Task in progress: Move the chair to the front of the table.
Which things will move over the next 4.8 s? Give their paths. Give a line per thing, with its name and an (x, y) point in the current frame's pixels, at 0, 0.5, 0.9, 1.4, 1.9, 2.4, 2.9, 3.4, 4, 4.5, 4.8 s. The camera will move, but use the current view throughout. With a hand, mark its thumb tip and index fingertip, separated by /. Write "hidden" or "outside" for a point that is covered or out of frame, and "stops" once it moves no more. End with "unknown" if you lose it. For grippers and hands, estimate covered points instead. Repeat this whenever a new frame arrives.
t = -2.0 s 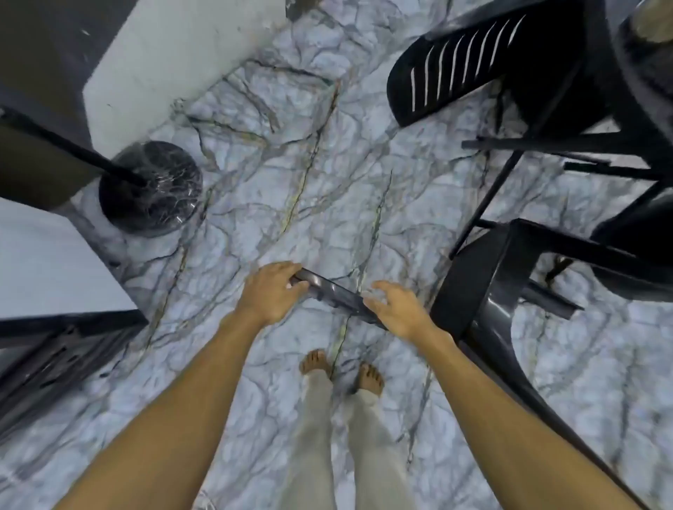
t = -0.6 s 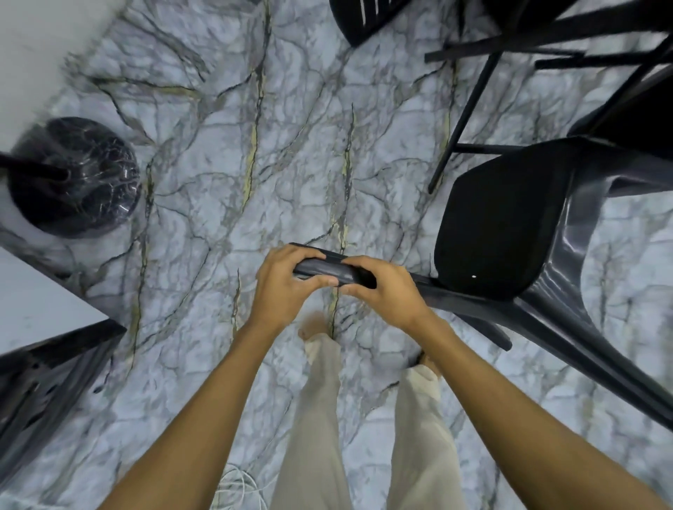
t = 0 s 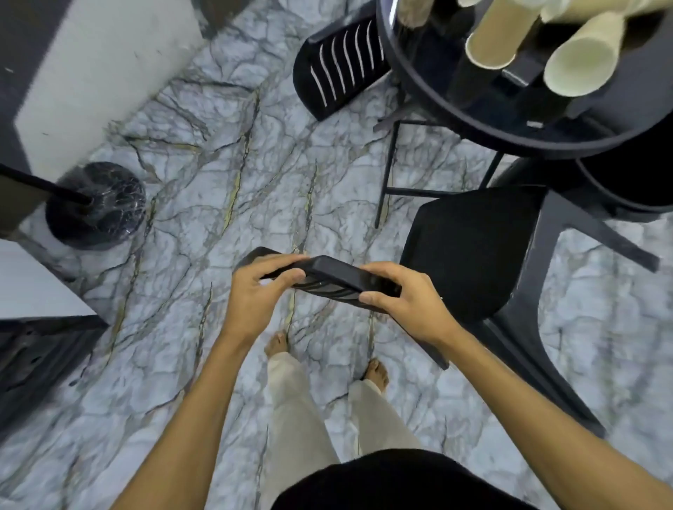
black plastic chair: (457, 279) (493, 286) (510, 284) (543, 301) (573, 311) (590, 321) (581, 328) (507, 308) (456, 269) (455, 246) (454, 250)
left hand: (300, 270)/(306, 257) (448, 349)/(457, 331) (541, 414)/(545, 351) outside/(619, 489) (662, 488)/(655, 440) outside outside outside (643, 395)/(568, 346) (619, 315)/(553, 278) (618, 335)/(558, 298)
right hand: (362, 296)/(359, 273) (472, 352)/(473, 322) (585, 419)/(590, 396) outside outside outside outside outside outside outside outside

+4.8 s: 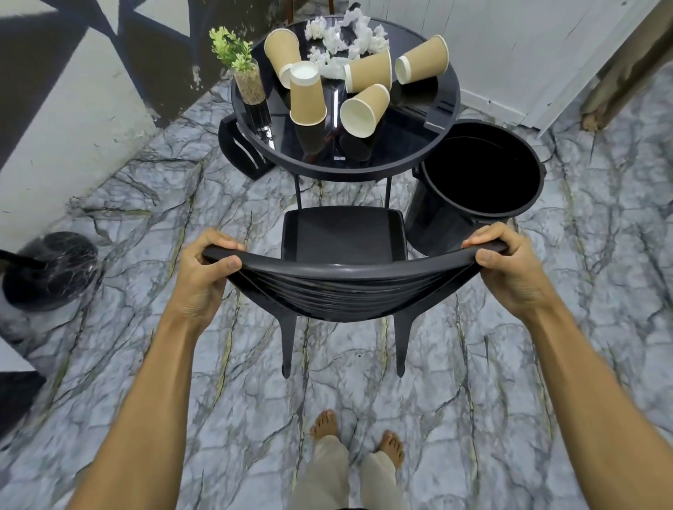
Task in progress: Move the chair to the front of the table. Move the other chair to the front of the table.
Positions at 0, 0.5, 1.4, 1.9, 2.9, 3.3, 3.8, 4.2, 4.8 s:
black plastic chair: (343, 268) (343, 287) (343, 283) (362, 270) stops
left hand: (239, 260)/(232, 249) (239, 334)/(243, 316) (235, 357)/(239, 330) (171, 444)/(172, 399) (25, 486)/(26, 458) (43, 402)/(44, 387) (17, 280)/(21, 276) (2, 200)/(11, 200) (19, 111)/(27, 116)
right hand: (470, 253)/(477, 243) (471, 331)/(473, 314) (459, 346)/(449, 332) (296, 430)/(294, 380) (97, 434)/(116, 401) (108, 356)/(129, 337) (87, 245)/(108, 238) (69, 177)/(92, 178) (71, 97)/(92, 104)

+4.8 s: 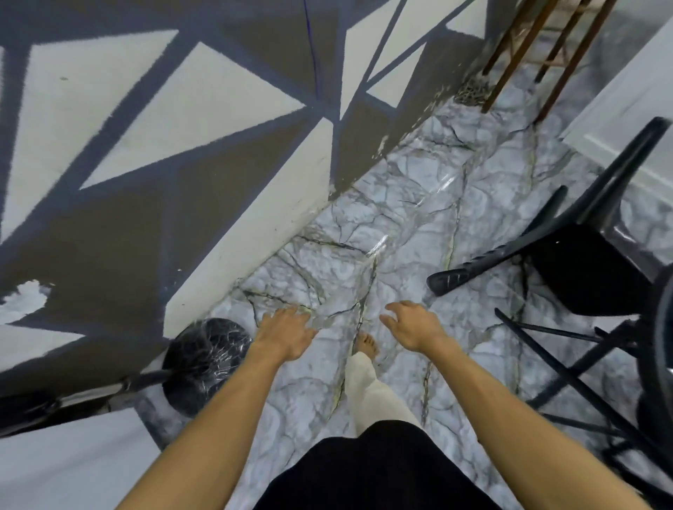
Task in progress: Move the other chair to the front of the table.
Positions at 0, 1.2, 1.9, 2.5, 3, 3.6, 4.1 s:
left hand: (315, 325)/(306, 311) (423, 104)/(425, 107) (550, 110)/(557, 120) (570, 161)/(576, 178) (537, 219)/(546, 234) (507, 245)/(513, 255) (513, 233)/(517, 246)
right hand: (383, 314)/(388, 306) (455, 128)/(461, 138) (548, 144)/(547, 160) (538, 183)/(531, 199) (506, 234)/(503, 251) (485, 256)/(483, 267) (491, 242)/(491, 255)

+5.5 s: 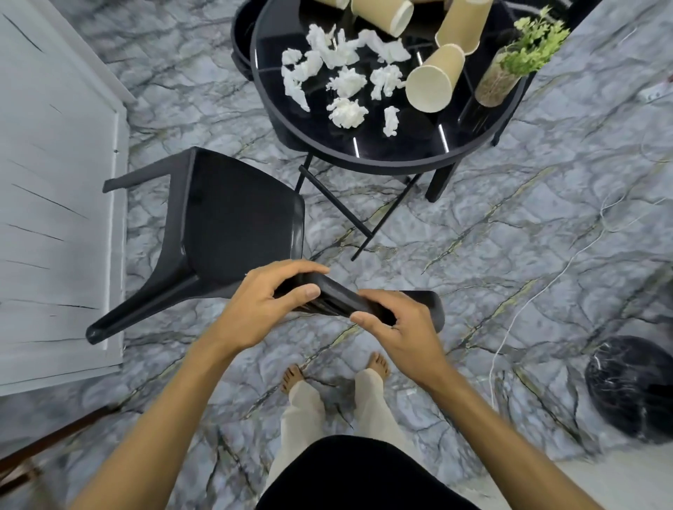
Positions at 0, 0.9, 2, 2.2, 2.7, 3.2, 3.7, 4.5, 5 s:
black plastic chair: (242, 247) (164, 241) (96, 256) (84, 258) (87, 257) (77, 258) (112, 251) (167, 216) (172, 211)
left hand: (319, 284)/(330, 269) (47, 272)/(49, 239) outside outside outside outside outside outside outside
right hand: (354, 307)/(353, 292) (212, 287)/(219, 269) (1, 211)/(25, 198) outside/(24, 188) (44, 182)/(50, 169) (12, 184)/(20, 167) (46, 177)/(61, 159) (120, 192)/(157, 179) (100, 236)/(150, 224)

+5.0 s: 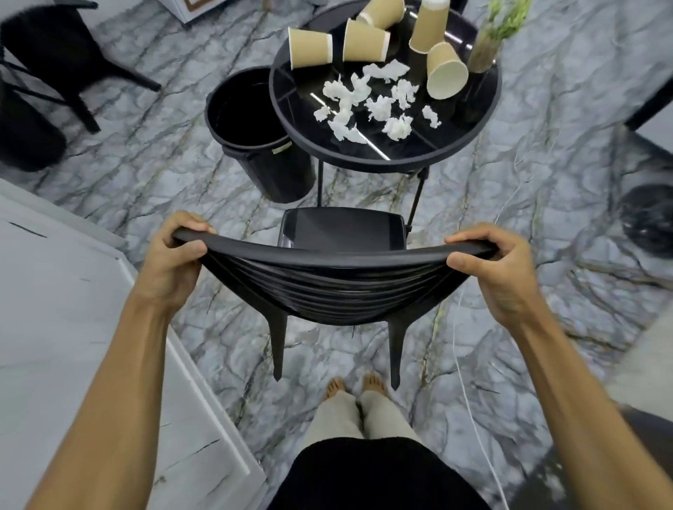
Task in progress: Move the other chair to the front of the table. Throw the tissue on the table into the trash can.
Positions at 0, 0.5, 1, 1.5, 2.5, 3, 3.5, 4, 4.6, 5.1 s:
black plastic chair: (339, 268) (340, 258) (337, 245) (336, 242) (330, 273) (329, 281) (326, 285) (321, 281) stops
left hand: (207, 244)/(204, 230) (196, 210)/(198, 199) (200, 186)/(201, 178) (202, 182)/(203, 175) (189, 270)/(201, 251) (187, 297)/(196, 278) (181, 297)/(192, 277) (143, 298)/(158, 268) (75, 260)/(86, 244) (81, 238)/(87, 226)
right hand: (453, 257)/(452, 239) (417, 252)/(426, 235) (403, 229)/(414, 218) (394, 224)/(406, 214) (369, 322)/(382, 302) (364, 355)/(378, 331) (350, 349)/(362, 333) (230, 306)/(238, 280) (121, 246)/(134, 222) (126, 224)/(139, 207)

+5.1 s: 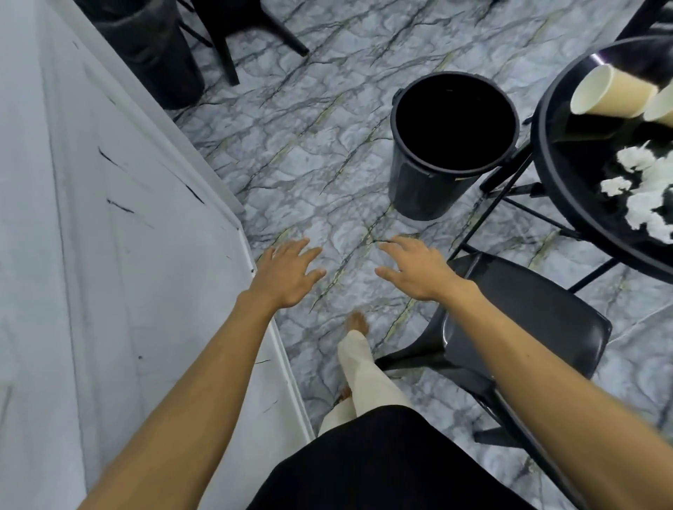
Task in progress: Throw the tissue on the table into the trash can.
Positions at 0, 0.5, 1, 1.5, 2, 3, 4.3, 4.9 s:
bunch of crumpled white tissues: (646, 187) (646, 187) (646, 187) (646, 187) (646, 187) outside outside outside
left hand: (323, 266)/(319, 246) (368, 184)/(366, 170) (486, 134)/(491, 129) (605, 152)/(624, 146) (630, 189)/outside outside outside outside
right hand: (377, 266)/(381, 241) (414, 197)/(420, 187) (511, 161)/(524, 155) (613, 173)/(621, 172) (648, 200)/outside outside outside outside

